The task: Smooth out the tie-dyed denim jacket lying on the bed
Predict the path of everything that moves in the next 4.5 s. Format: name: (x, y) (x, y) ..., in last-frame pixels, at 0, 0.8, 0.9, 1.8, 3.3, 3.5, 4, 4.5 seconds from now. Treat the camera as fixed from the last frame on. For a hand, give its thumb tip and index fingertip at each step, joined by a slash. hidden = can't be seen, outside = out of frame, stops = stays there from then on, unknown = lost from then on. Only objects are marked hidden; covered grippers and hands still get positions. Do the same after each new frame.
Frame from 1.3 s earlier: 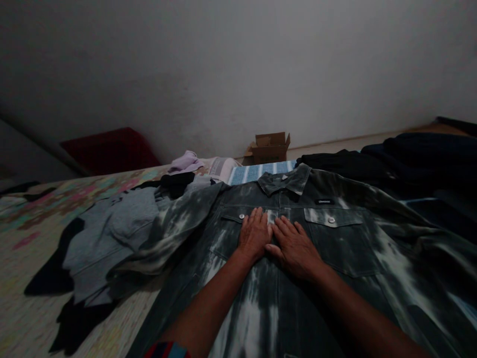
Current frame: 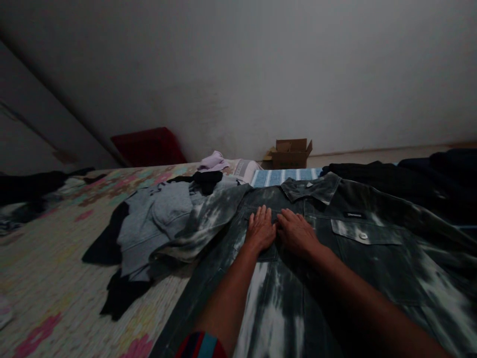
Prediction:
tie-dyed denim jacket: (306, 278) (308, 276) (308, 276) (308, 276) (309, 272) (310, 273) (315, 295) (321, 305)
left hand: (274, 224)/(271, 210) (274, 239)/(280, 238) (278, 240)/(285, 233) (269, 236)/(259, 221) (276, 253)/(266, 233) (279, 261)/(268, 240) outside/(285, 357) outside
right hand: (279, 230)/(276, 219) (276, 218)/(278, 223) (276, 218)/(278, 224) (275, 222)/(275, 227) (274, 222)/(274, 225) (274, 229)/(276, 229) (325, 281)/(320, 279) outside

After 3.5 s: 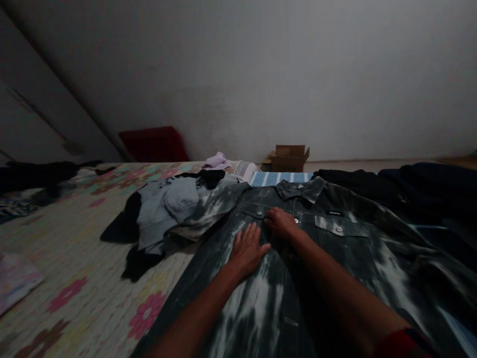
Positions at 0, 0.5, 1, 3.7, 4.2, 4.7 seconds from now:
tie-dyed denim jacket: (294, 259) (295, 276) (298, 287) (298, 284) (298, 286) (299, 288)
left hand: (268, 247)/(261, 231) (266, 350)/(266, 312) outside unknown
right hand: (266, 221)/(268, 222) (302, 260)/(300, 260) outside outside outside outside

